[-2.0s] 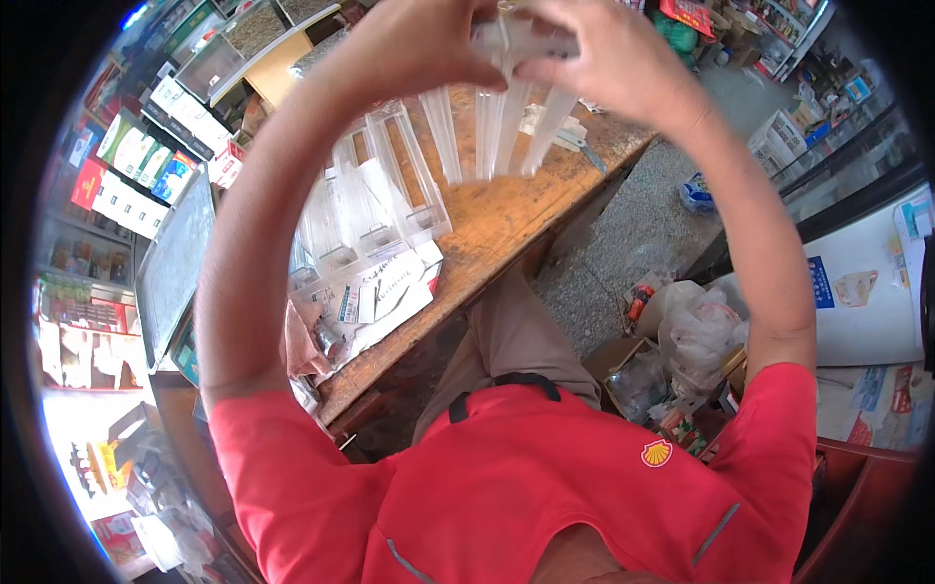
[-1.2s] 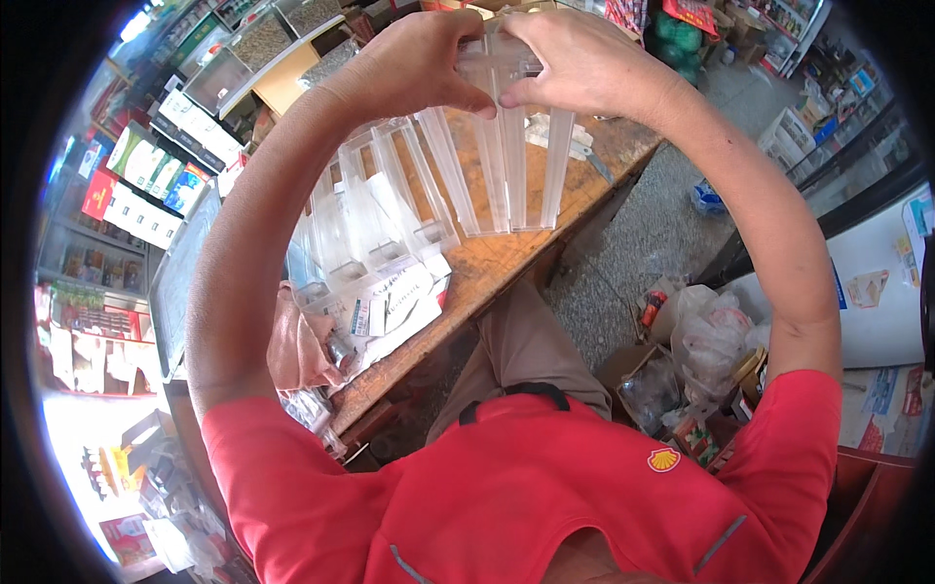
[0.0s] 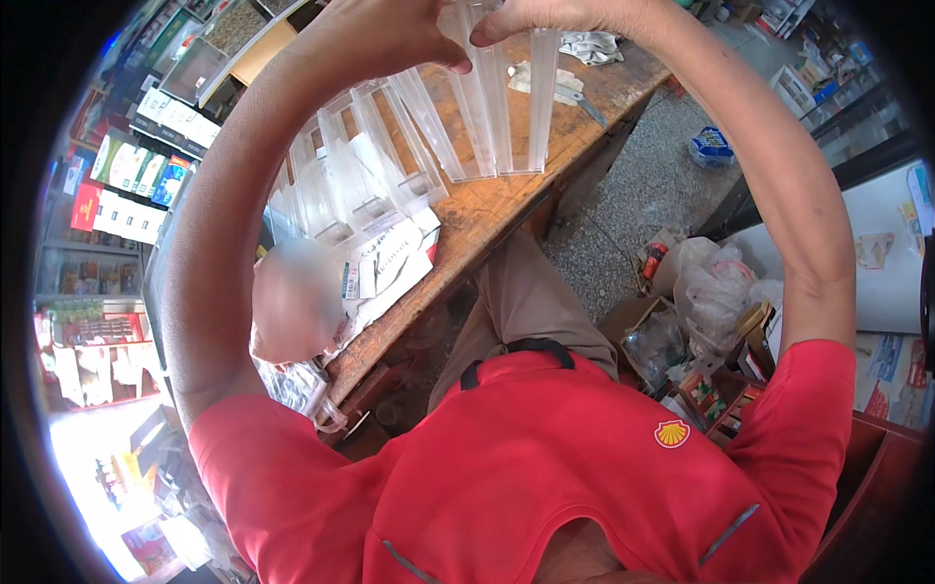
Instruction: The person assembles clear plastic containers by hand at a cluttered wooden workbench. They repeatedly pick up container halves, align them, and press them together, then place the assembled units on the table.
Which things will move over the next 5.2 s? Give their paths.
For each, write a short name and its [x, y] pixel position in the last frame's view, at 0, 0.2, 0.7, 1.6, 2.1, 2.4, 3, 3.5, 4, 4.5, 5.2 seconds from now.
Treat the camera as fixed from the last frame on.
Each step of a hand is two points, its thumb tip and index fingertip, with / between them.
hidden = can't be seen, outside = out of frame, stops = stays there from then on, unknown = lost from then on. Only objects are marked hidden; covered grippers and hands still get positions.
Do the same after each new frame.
clear plastic two-channel container: [485, 99] [483, 96] [484, 97] [482, 90] [480, 89] [481, 91] [474, 77] [470, 83] [472, 69] [492, 53] [517, 180]
left hand: [456, 60]/outside [456, 70]/[459, 3] [458, 59]/outside [461, 58]/outside [454, 59]/outside [453, 60]/outside [443, 49]/[426, 3] [437, 55]/[427, 5] [439, 47]/outside [445, 62]/[393, 15] [447, 167]/[457, 128]
right hand: [479, 46]/outside [476, 51]/[503, 1] [492, 20]/outside [488, 33]/outside [478, 52]/outside [483, 30]/outside [479, 28]/outside [486, 17]/[505, 1] [477, 28]/outside outside [581, 249]/[580, 242]

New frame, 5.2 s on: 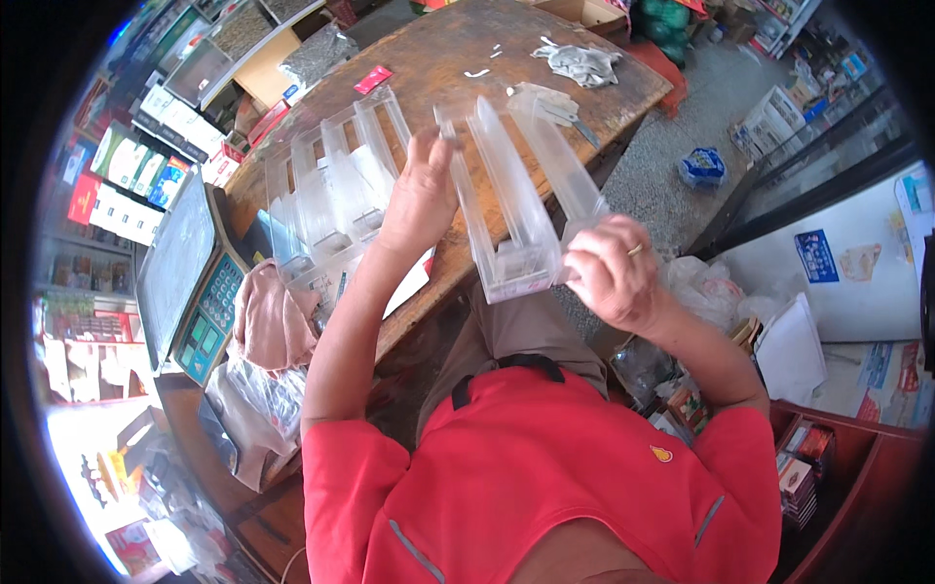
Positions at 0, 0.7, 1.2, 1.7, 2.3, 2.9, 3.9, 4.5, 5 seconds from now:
clear plastic two-channel container: [514, 197] [502, 197] [508, 244] [509, 250] [512, 255] [500, 213] [497, 214] [504, 208] [499, 227]
left hand: [447, 184]/[458, 145] [462, 164]/[466, 158] [482, 204]/[504, 183] [507, 220]/[523, 191] [506, 236]/[518, 210] [478, 178]/[494, 164] [439, 300]/[467, 288] [461, 294]/[478, 284] [447, 318]/[471, 301]
right hand: [573, 264]/[573, 257] [537, 163]/[549, 173] [550, 207]/[548, 223] [565, 167]/[545, 177] [565, 180]/[547, 182] [548, 274]/[514, 277] [520, 266]/[501, 262] [543, 233]/[524, 239] [546, 134]/[536, 146]

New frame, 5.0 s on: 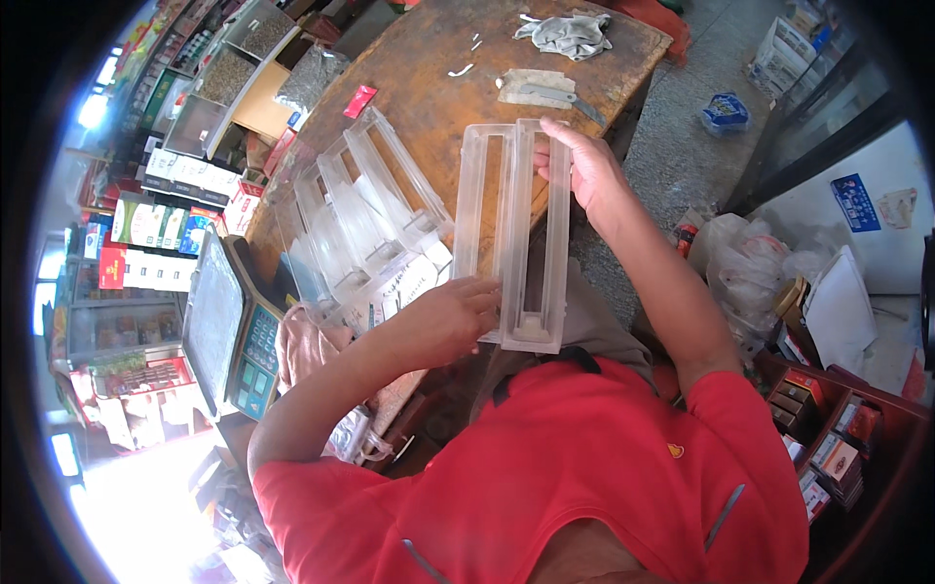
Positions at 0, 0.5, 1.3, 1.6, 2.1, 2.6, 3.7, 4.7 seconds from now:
clear plastic two-channel container: [514, 234] [521, 247] [594, 290] [609, 293] [619, 303] [657, 272] [660, 225] [534, 183]
left hand: [475, 336]/[496, 315] [507, 163]/[518, 140] [577, 224]/[585, 211] [596, 238]/[607, 210] [610, 243]/[623, 221] [642, 304]/[592, 185] [608, 295]/[581, 229] [517, 275]/[520, 231]
right hand: [546, 123]/[541, 136] [561, 133]/[542, 146] [624, 214]/[605, 210] [642, 239]/[629, 223] [665, 259]/[649, 249] [727, 235]/[699, 205] [745, 211]/[693, 168] [573, 214]/[559, 225]

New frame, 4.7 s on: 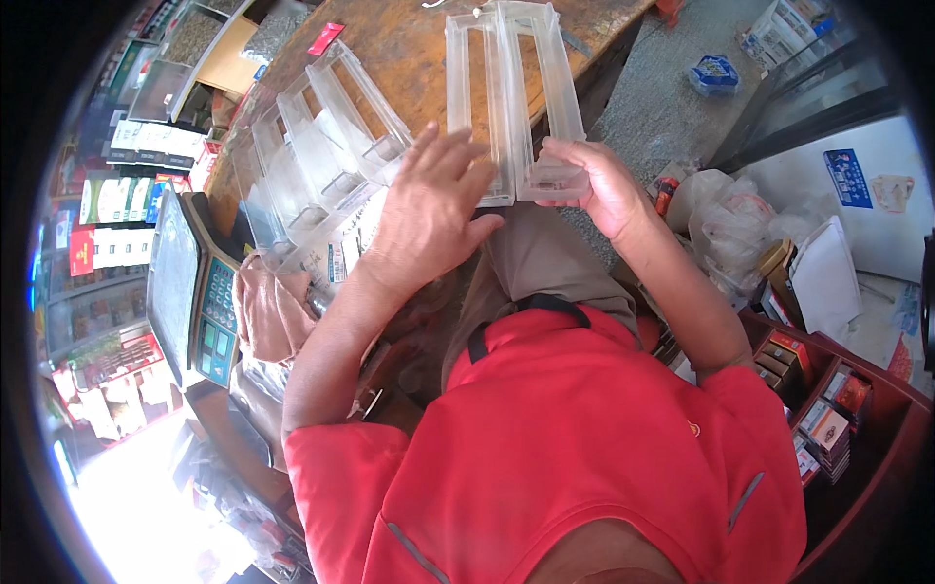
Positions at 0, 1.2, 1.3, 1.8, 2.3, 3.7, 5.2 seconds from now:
clear plastic two-channel container: [510, 105] [485, 84] [493, 106] [553, 218] [566, 235] [581, 229] [571, 154]
left hand: [489, 205]/[493, 153] [475, 208]/[496, 161] [427, 117]/[420, 55] [535, 141]/[540, 128] [555, 157]/[561, 143] [553, 186]/[576, 121] [464, 112]/[506, 72]
right hand: [554, 137]/[536, 152] [566, 161]/[552, 162] [573, 189]/[560, 180] [612, 182]/[601, 130] [594, 196]/[579, 171] [613, 167]/[629, 147] [689, 186]/[610, 195]

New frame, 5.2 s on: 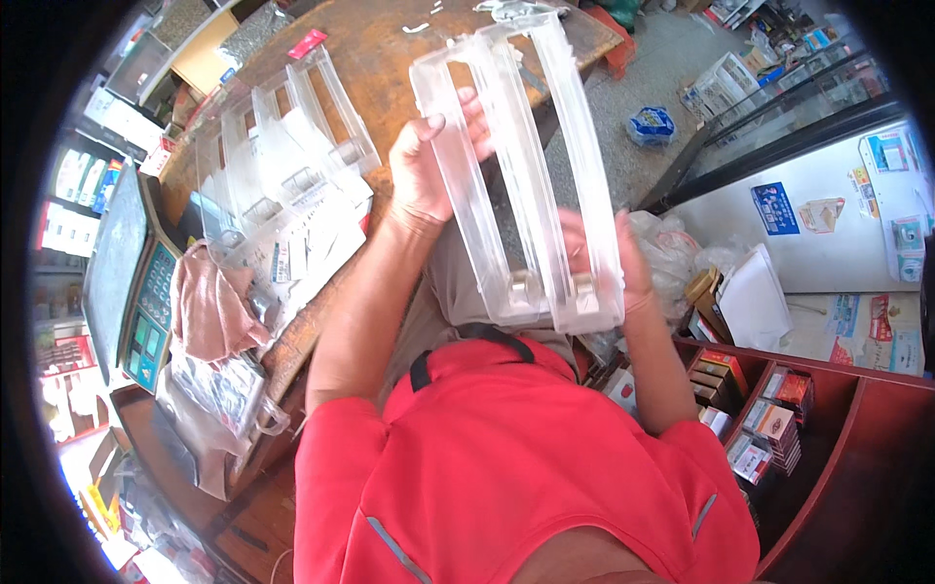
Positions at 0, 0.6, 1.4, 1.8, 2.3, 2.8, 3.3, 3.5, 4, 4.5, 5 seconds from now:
clear plastic two-channel container: [519, 172] [514, 82] [435, 74] [449, 78] [452, 82] [458, 82] [478, 72] [497, 53] [612, 98] [522, 162] [514, 232]
left hand: [435, 120]/[472, 95] [391, 98]/[395, 90] [427, 94]/[391, 82] [424, 112]/[393, 93] [421, 115]/[389, 88] [436, 119]/[386, 76] [464, 94]/[409, 59] [468, 123]/[437, 79] [514, 155]/[499, 123] [470, 183]/[475, 182] [459, 253]/[510, 229]
right hand: [621, 205]/[548, 216] [556, 111]/[576, 104] [456, 71]/[476, 67] [478, 66]/[478, 55] [482, 84]/[476, 84] [505, 92]/[503, 76] [528, 92]/[540, 65] [535, 118]/[543, 78] [641, 119]/[634, 94] [643, 139]/[582, 136] [535, 154]/[545, 141]

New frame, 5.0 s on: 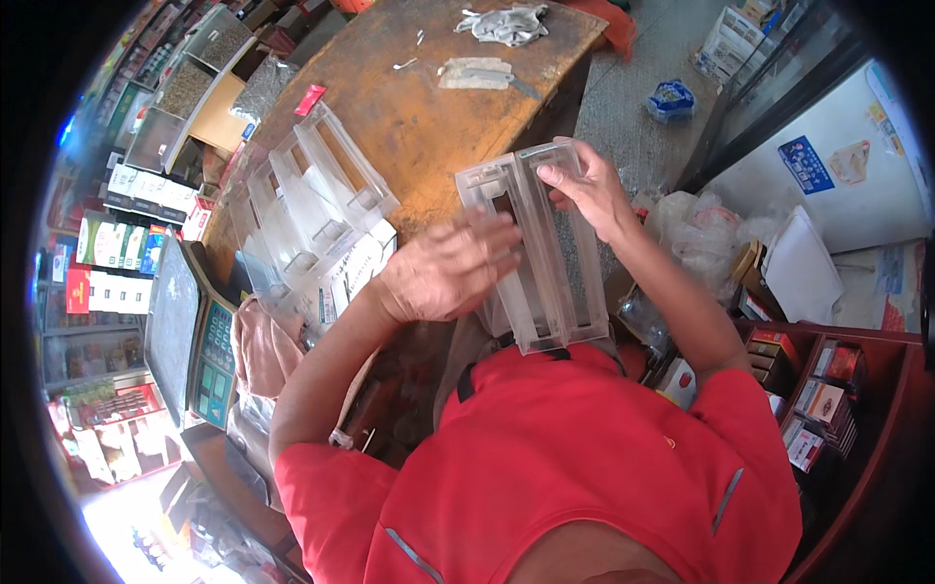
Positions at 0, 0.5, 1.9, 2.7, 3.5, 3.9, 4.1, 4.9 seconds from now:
clear plastic two-channel container: [536, 245] [553, 257] [565, 270] [569, 277] [570, 270] [572, 275] [574, 274] [574, 285]
left hand: [482, 277]/[522, 248] [529, 217]/[541, 176] [549, 209]/[551, 187] [557, 223]/[561, 182] [547, 190]/[566, 183] [554, 199]/[566, 191] [559, 197]/[567, 190] [556, 207]/[568, 196]
right hand: [538, 167]/[551, 148] [573, 198]/[585, 135] [584, 209]/[584, 194] [585, 223]/[581, 193] [604, 204]/[608, 200] [609, 210]/[612, 203] [609, 207]/[610, 199] [605, 213]/[614, 209]

